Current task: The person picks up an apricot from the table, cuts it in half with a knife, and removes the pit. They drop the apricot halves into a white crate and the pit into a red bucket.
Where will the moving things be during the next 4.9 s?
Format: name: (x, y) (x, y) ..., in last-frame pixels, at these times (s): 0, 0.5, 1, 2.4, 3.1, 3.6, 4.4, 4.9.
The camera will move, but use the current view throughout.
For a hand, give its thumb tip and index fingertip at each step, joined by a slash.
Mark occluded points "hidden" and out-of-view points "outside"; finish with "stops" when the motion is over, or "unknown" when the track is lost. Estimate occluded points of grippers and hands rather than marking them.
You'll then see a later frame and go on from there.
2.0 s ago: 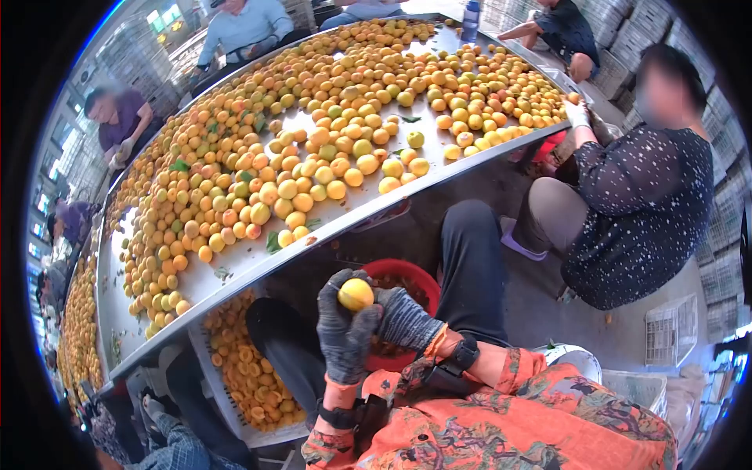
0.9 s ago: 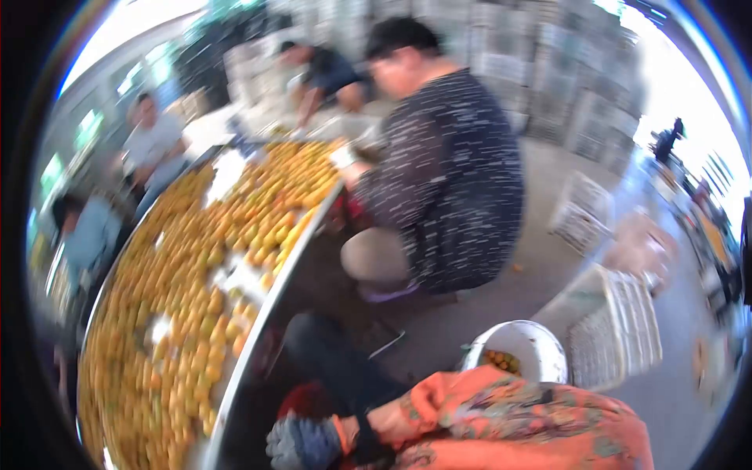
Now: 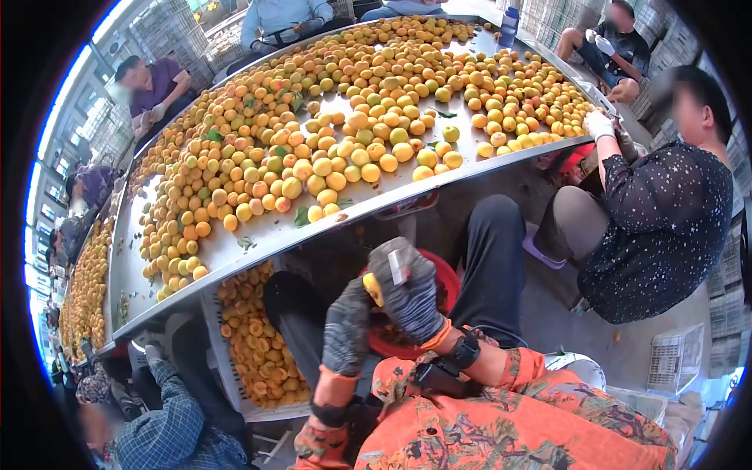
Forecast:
curved knife with red handle: (397, 268) (460, 234) (459, 238) (391, 300) (415, 279) (401, 281) (406, 268) (387, 299)
yellow apricot: (372, 287) (389, 298) (399, 309) (402, 315) hidden hidden hidden hidden
yellow-orange apricot: (291, 188) (291, 188) (291, 188) (291, 188) (291, 188) (291, 183) (341, 257) (339, 279)
left hand: (362, 289)/(367, 277) (362, 270)/(387, 277) (405, 294)/(406, 282) (392, 292)/(409, 294) (240, 349)/(228, 337) (301, 190)/(287, 176) (327, 264)/(327, 219) (329, 296)/(344, 249)
right hand: (378, 257)/(380, 261) (432, 217)/(434, 243) (435, 239)/(433, 251) (399, 312)/(395, 296) (419, 289)/(415, 267) (407, 304)/(397, 283) (395, 287)/(401, 278) (371, 314)/(373, 305)

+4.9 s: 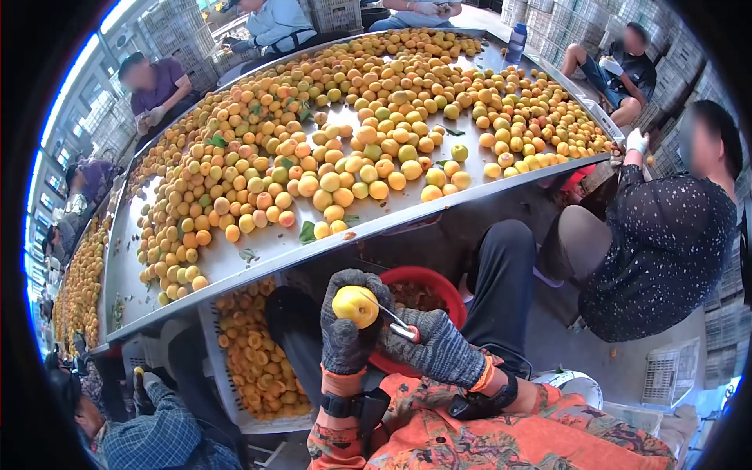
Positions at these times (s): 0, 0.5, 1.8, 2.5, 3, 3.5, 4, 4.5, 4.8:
curved knife with red handle: (401, 327) (401, 340) (417, 327) (414, 324) (400, 311) (415, 326) (411, 323) (411, 319) (395, 299)
yellow-orange apricot: (355, 307) (372, 319) (407, 311) (400, 310) (398, 313) (404, 309) (398, 305) stops
left hand: (348, 327)/(360, 276) (387, 338)/(382, 294) (410, 319)/(411, 286) (424, 326)/(401, 291) (412, 324)/(399, 294) (408, 312)/(405, 296) (401, 307)/(401, 292) (402, 312)/(400, 286) (412, 314)/(392, 282)
right hand: (386, 341)/(386, 332) (384, 349)/(388, 341) (393, 338)/(394, 326) (396, 334)/(392, 330) (398, 340)/(395, 341) (397, 337)/(395, 328) (386, 334)/(387, 316) (388, 333)/(388, 318) (391, 328)/(391, 326)

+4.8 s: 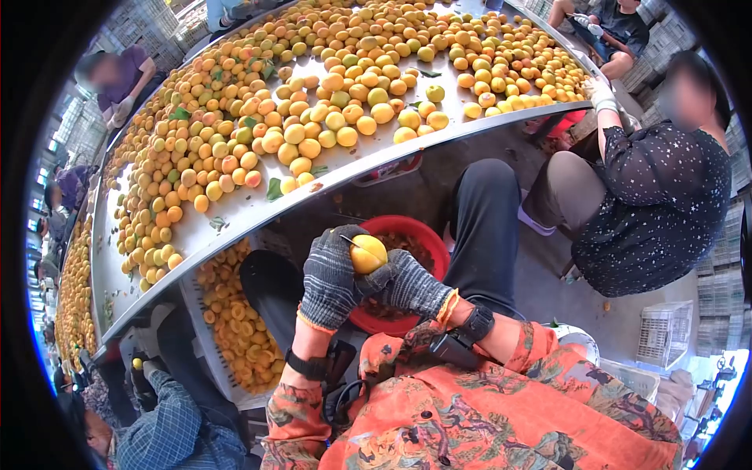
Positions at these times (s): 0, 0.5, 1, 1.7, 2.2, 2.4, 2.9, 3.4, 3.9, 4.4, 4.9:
curved knife with red handle: (369, 251) (371, 255) (391, 271) (727, 158) (516, 236) hidden hidden hidden (548, 187) (429, 225) (332, 260)
yellow-orange apricot: (367, 254) (365, 249) (354, 251) (701, 105) (513, 205) (513, 205) (513, 205) (491, 197) (635, 125) (282, 276) (246, 298)
left hand: (386, 267)/(360, 232) (387, 264)/(358, 230) (366, 255)/(357, 241) (349, 149)/(334, 135) (347, 157)/(336, 141) (345, 152)/(333, 139) (344, 153)/(334, 141) (369, 149)/(364, 130) (505, 216)/(487, 158) (383, 286)/(333, 248) (318, 255)/(342, 238)
right hand: (366, 284)/(367, 282) (370, 283)/(369, 275) (380, 290)/(386, 290) (683, 156)/(709, 129) (508, 256)/(510, 242) (501, 259)/(500, 250) (489, 200)/(490, 192) (466, 219)/(476, 214) (540, 183)/(515, 181) (389, 250)/(391, 225) (313, 263)/(323, 248)

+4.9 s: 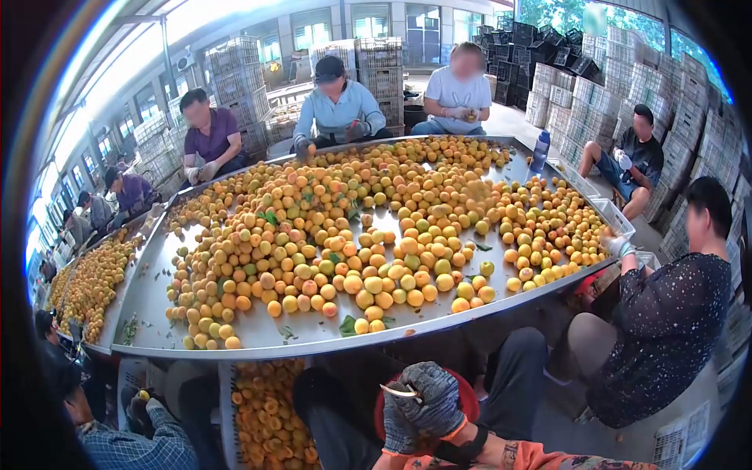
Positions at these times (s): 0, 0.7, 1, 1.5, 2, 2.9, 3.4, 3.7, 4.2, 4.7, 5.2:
curved knife with red handle: (410, 392) (408, 430) (474, 350) (362, 355) (454, 370) (479, 371) (489, 377) (478, 373) (497, 373) (495, 372) (493, 366)
yellow-orange apricot: (430, 403) (402, 413) (389, 417) (353, 425) (387, 417) (440, 422) (420, 431) (376, 443) (365, 430) (423, 418) (444, 422)
left hand: (392, 386)/(412, 378) (418, 418)/(428, 404) (376, 389)/(410, 399) (346, 404)/(365, 406) (380, 390)/(400, 392) (444, 423)/(443, 401) (445, 426)/(442, 404) (426, 403)/(428, 393) (404, 380)/(412, 386) (420, 397)/(426, 394) (448, 420)/(448, 404)
right hand: (396, 392)/(404, 383) (404, 428)/(402, 414) (449, 353)/(435, 362) (331, 365)/(330, 353) (426, 351)/(433, 366) (439, 376)/(445, 381) (465, 369)/(462, 380) (456, 360)/(454, 380) (478, 355)/(479, 378) (479, 355)/(474, 379) (468, 356)/(467, 378)

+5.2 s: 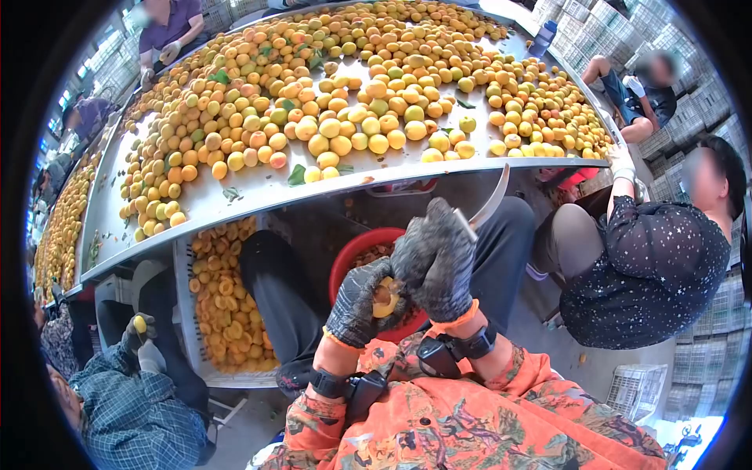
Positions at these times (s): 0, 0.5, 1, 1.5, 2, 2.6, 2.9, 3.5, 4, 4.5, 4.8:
curved knife with red handle: (469, 227) (458, 224) (376, 258) (428, 234) (416, 243) (438, 250) (385, 216) (364, 246) (387, 245) (395, 252) (366, 280)
yellow-orange apricot: (384, 300) (309, 298) (244, 293) (193, 288) hidden hidden hidden hidden hidden hidden hidden
yellow-orange apricot: (318, 146) (318, 146) (318, 146) (318, 146) (318, 146) (318, 146) (313, 208) (369, 245) (366, 253) (336, 270) (313, 267)
left hand: (405, 297)/(407, 275) (400, 281)/(394, 263) (351, 243)/(360, 232) (204, 279)/(199, 274) (222, 231)/(213, 218) (308, 146)/(289, 124) (274, 186)/(311, 172) (337, 251)/(354, 240) (362, 261)/(352, 248) (362, 292)/(329, 245) (279, 272)/(324, 238)
right hand: (435, 206)/(432, 239) (438, 202)/(444, 236) (377, 267)/(376, 253) (411, 238)/(420, 236) (409, 255)/(416, 241) (429, 260)/(432, 249) (361, 234)/(370, 209) (343, 270)/(349, 242) (363, 262)/(355, 246) (376, 273)/(370, 258) (352, 295)/(350, 281)

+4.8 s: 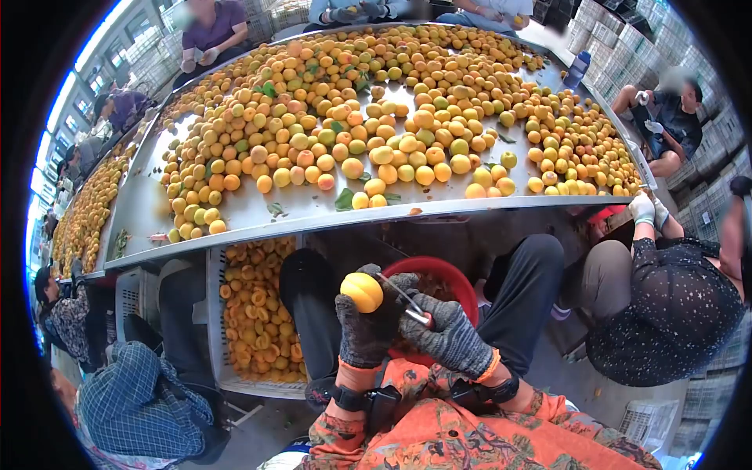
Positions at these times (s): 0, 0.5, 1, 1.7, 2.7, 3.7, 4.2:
curved knife with red handle: (416, 310) (405, 322) (420, 333) (407, 317) (424, 282) (405, 289) (445, 276)
yellow-orange apricot: (361, 291) (380, 302) (404, 323) (409, 317) (422, 290) (409, 298) hidden
left hand: (336, 297)/(377, 267) (362, 312)/(401, 283) (428, 353)/(431, 303) (433, 332)/(421, 298) (437, 307)/(417, 271) (422, 313)/(414, 283) (435, 287)/(442, 273)
right hand: (403, 323)/(400, 310) (388, 328)/(392, 309) (399, 349)/(391, 322) (399, 340)/(399, 329) (403, 328)/(410, 326) (404, 327)/(403, 323) (424, 265)/(425, 263)

